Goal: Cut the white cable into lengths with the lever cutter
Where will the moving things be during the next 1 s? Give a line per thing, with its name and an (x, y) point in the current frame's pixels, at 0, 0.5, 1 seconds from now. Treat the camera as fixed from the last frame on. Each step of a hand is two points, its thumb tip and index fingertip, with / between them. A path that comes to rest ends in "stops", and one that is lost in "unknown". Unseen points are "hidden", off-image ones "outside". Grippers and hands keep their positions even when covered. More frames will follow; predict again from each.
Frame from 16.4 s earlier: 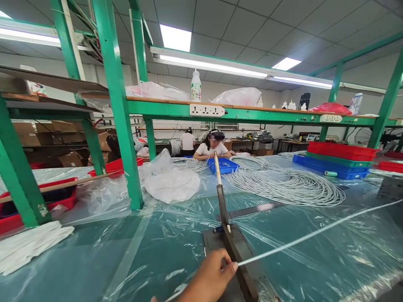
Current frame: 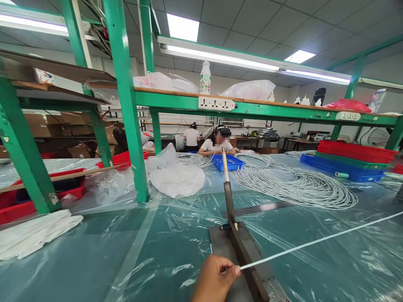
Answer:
left hand: (238, 265)/(238, 278) (232, 275)/(236, 282) (233, 273)/(238, 270)
right hand: (193, 247)/(218, 270) (232, 161)/(229, 163) (235, 147)/(227, 156)

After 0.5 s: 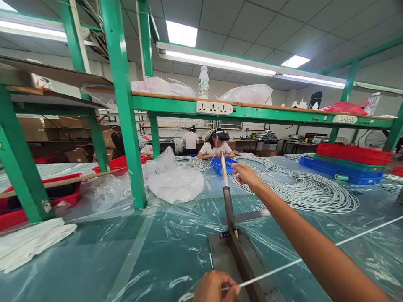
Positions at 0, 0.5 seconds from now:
left hand: (234, 289)/(237, 296) (234, 287)/(239, 282)
right hand: (232, 166)/(229, 168) (235, 152)/(226, 160)

